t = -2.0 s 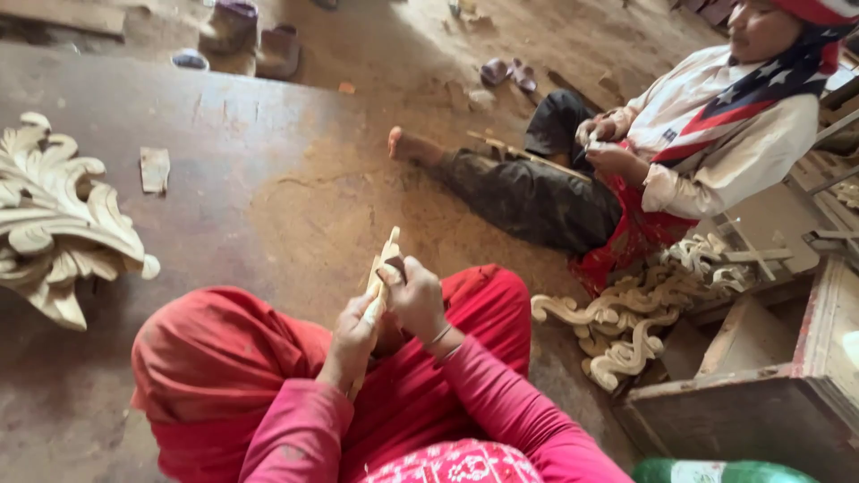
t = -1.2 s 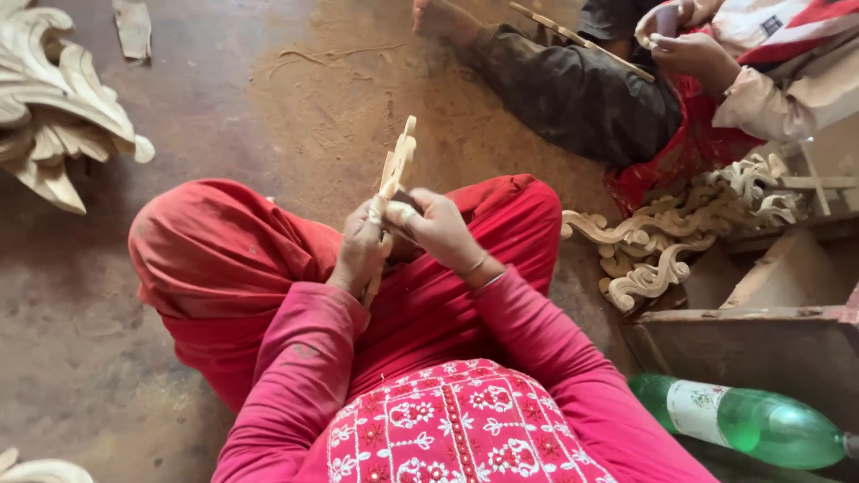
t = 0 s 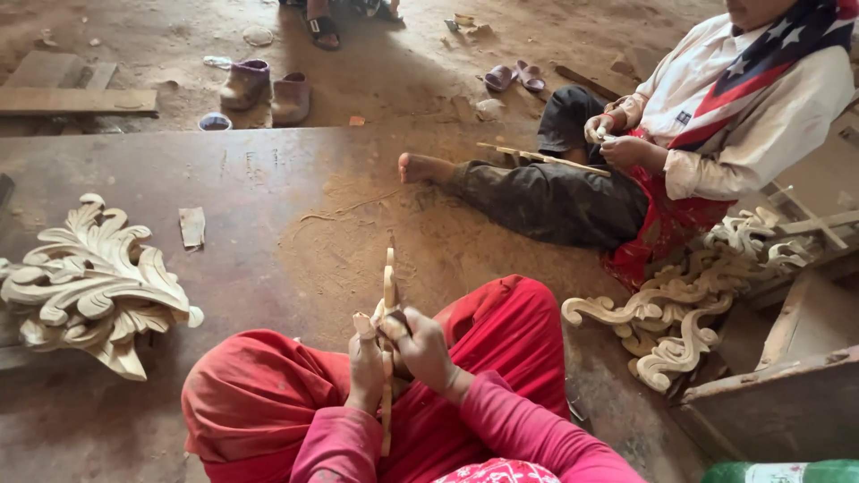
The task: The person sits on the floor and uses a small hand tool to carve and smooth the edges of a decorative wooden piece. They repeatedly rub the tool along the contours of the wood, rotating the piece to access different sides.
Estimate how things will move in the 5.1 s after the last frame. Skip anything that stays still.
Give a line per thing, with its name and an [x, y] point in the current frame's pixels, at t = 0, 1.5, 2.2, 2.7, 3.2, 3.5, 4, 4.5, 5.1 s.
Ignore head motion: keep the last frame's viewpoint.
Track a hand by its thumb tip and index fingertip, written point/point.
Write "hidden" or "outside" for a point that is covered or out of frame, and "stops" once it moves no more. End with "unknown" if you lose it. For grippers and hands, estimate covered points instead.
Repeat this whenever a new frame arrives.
flat carved wooden ornament: [388, 335] [375, 351] [387, 366] [398, 343] [399, 344] [398, 341] [399, 339] [410, 334] [420, 327]
folded brown sandpaper: [395, 322] hidden [401, 308] [413, 313] [411, 310] [410, 335] [426, 304] [421, 294] [434, 293]
left hand: [360, 319]/[390, 310] [342, 317]/[372, 319] [356, 320]/[379, 313] [378, 316]/[405, 318] [373, 320]/[400, 313] [362, 319]/[391, 300] [361, 319]/[391, 297] [387, 312]/[415, 320] [402, 306]/[424, 321]
right hand: [383, 311]/[383, 311] [372, 325]/[372, 316] [395, 323]/[394, 318] [401, 312]/[401, 316] [403, 314]/[403, 316] [409, 340]/[405, 342] [424, 297]/[416, 298] [410, 300]/[414, 300] [423, 287]/[434, 286]

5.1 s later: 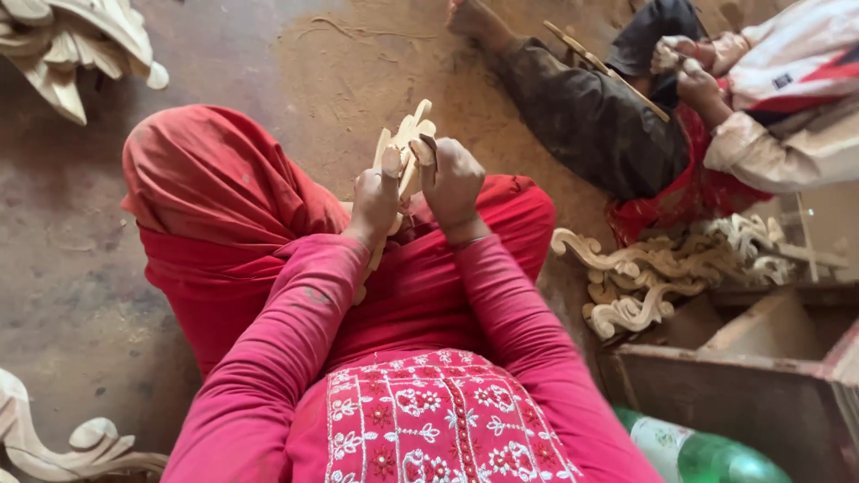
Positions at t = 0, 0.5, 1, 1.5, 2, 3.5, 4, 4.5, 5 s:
flat carved wooden ornament: [397, 188] [401, 184] [393, 181] [395, 180] [387, 176] [384, 172] [384, 166] [391, 165] [392, 163]
folded brown sandpaper: [427, 153] [431, 145] [449, 136] [425, 133] [427, 99] [407, 91] [458, 83] [440, 82] [435, 88]
left hand: [387, 155]/[404, 185] [386, 144]/[406, 177] [377, 138]/[405, 160] [380, 137]/[405, 163] [384, 139]/[400, 169] [411, 182]/[415, 158] [407, 179]/[397, 133] [413, 179]/[400, 137] [413, 179]/[405, 141]
right hand: [418, 141]/[430, 146] [417, 139]/[425, 141] [450, 125]/[443, 129] [410, 130]/[424, 140] [411, 101]/[418, 109] [389, 100]/[398, 107] [433, 69]/[454, 73] [421, 67]/[460, 46] [426, 64]/[444, 53]

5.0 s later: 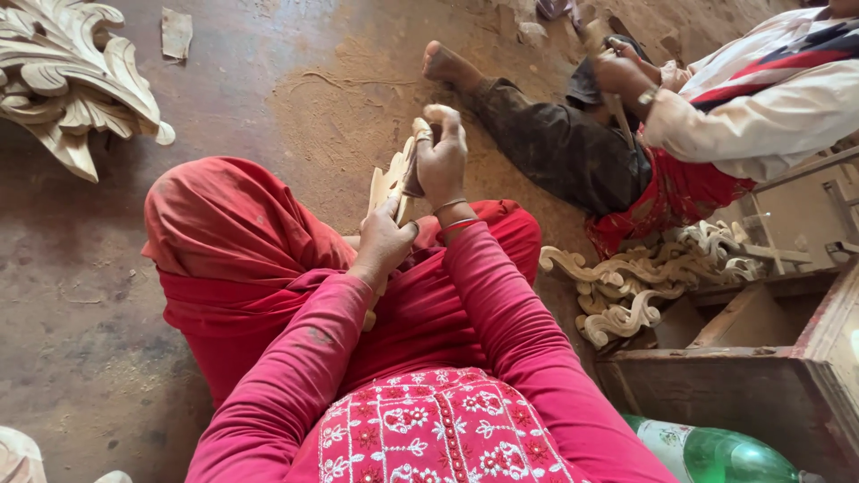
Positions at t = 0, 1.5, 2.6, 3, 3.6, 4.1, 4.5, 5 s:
left hand: [412, 222]/[401, 188] [413, 228]/[414, 200] [414, 228]/[413, 201] [413, 210]/[411, 195] [414, 208]/[409, 186] [424, 215]/[418, 196] [432, 226]/[427, 212] [432, 227]/[424, 208]
right hand: [418, 123]/[432, 113] [398, 158]/[406, 146] [411, 152]/[409, 162] [433, 139]/[420, 141] [394, 140]/[403, 159] [417, 134]/[419, 153] [421, 138]/[422, 152] [428, 126]/[426, 141]

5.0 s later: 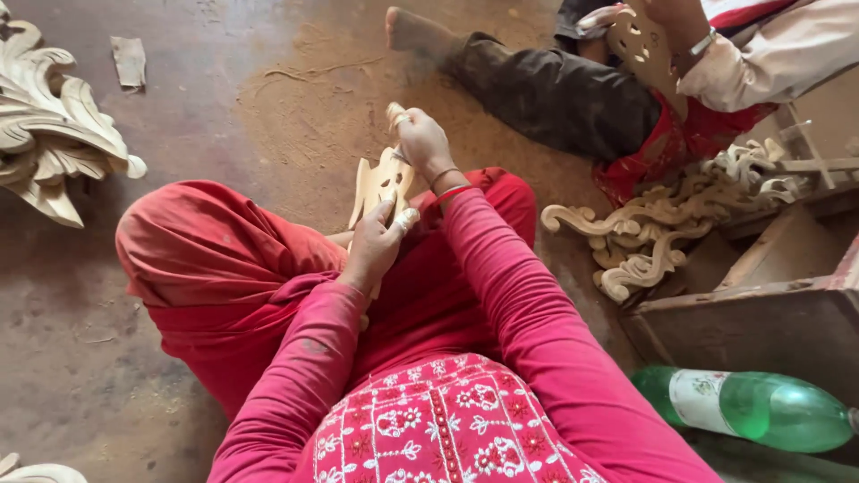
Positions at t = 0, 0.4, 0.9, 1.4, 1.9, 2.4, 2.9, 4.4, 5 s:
flat carved wooden ornament: [383, 208] [370, 208] [359, 214] [357, 213] [362, 213] [365, 209] [364, 214] [354, 217] [353, 212]
folded brown sandpaper: [397, 131] [397, 150] [380, 214] [389, 186] [399, 153] [387, 161] [375, 168] [356, 165] [356, 146]
left hand: [411, 213]/[402, 193] [382, 203]/[382, 180] [368, 190]/[375, 172] [372, 191]/[367, 164] [382, 201]/[374, 170] [383, 215]/[378, 175] [383, 211]/[378, 173] [362, 207]/[371, 184] [364, 206]/[364, 171]
right hand: [391, 106]/[394, 122] [395, 144]/[398, 137] [392, 188]/[382, 192] [390, 189]/[378, 194] [405, 158]/[398, 153] [380, 164]/[393, 161] [367, 166]/[375, 160] [352, 177]/[351, 167] [353, 156]/[350, 145]

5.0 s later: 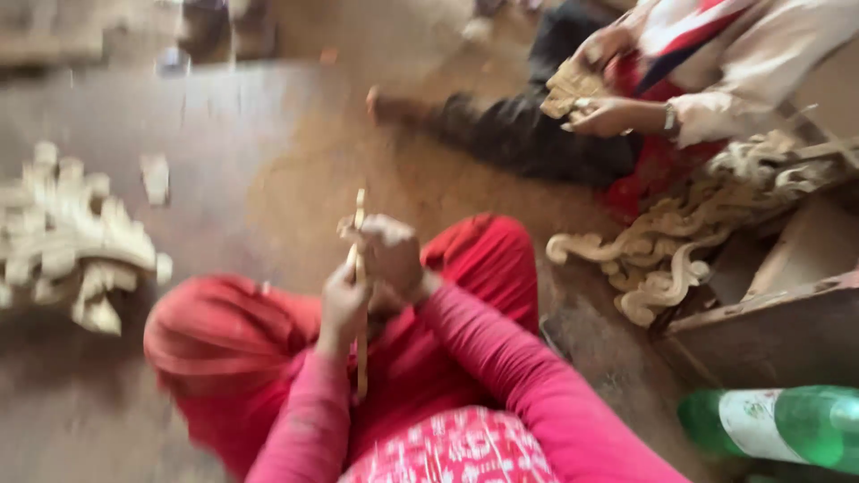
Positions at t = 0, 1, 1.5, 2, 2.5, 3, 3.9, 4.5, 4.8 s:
folded brown sandpaper: [352, 231] [365, 220] [346, 241] [356, 235] [357, 216] [353, 236] [368, 230] hidden hidden
left hand: [370, 281]/[366, 248] [369, 280]/[357, 246] [366, 274]/[365, 249] [373, 271]/[372, 248] [376, 274]/[373, 250] [372, 268]/[364, 242] [379, 272]/[379, 245] [390, 273]/[383, 241] [389, 280]/[387, 253]
right hand: [350, 241]/[346, 231] [356, 225]/[357, 223] [341, 244]/[341, 237] [346, 234]/[354, 230] [354, 223]/[359, 217] [344, 236]/[352, 233] [360, 235]/[361, 229] [365, 218]/[366, 201] [365, 194]/[367, 195]

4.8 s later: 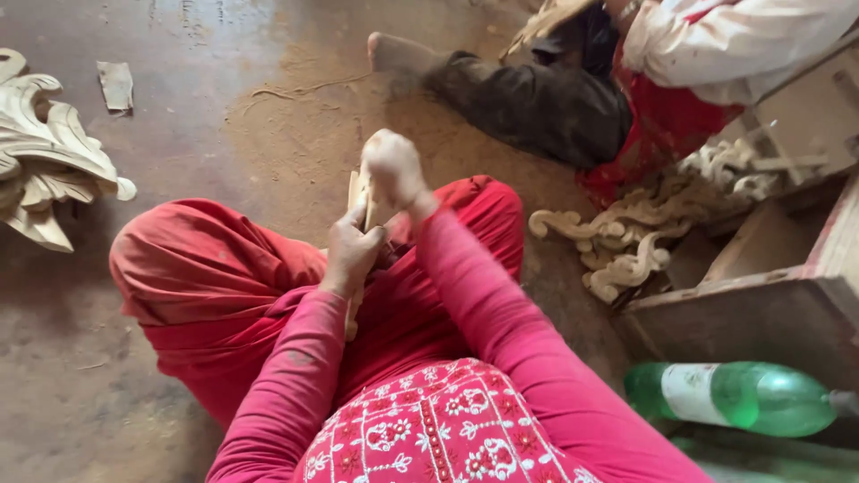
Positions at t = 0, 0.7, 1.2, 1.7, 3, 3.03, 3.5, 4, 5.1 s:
flat carved wooden ornament: [362, 225] [357, 234] [333, 222] [333, 202] [357, 229] [357, 227] [357, 230] [370, 219] [366, 213]
folded brown sandpaper: hidden hidden [349, 154] [366, 189] hidden hidden hidden hidden hidden
left hand: [383, 229]/[382, 202] [378, 233]/[371, 208] [325, 212]/[325, 200] [322, 176]/[323, 172] [378, 223]/[376, 207] [377, 223]/[375, 206] [382, 222]/[375, 196] [404, 227]/[388, 177] [416, 203]/[407, 171]
right hand: [366, 138]/[367, 140] [366, 146]/[367, 142] [332, 121]/[336, 128] [359, 157]/[348, 156] [357, 155]/[360, 174] [356, 153]/[359, 164] [359, 149]/[353, 150] [376, 129]/[378, 132] [391, 166]/[395, 159]

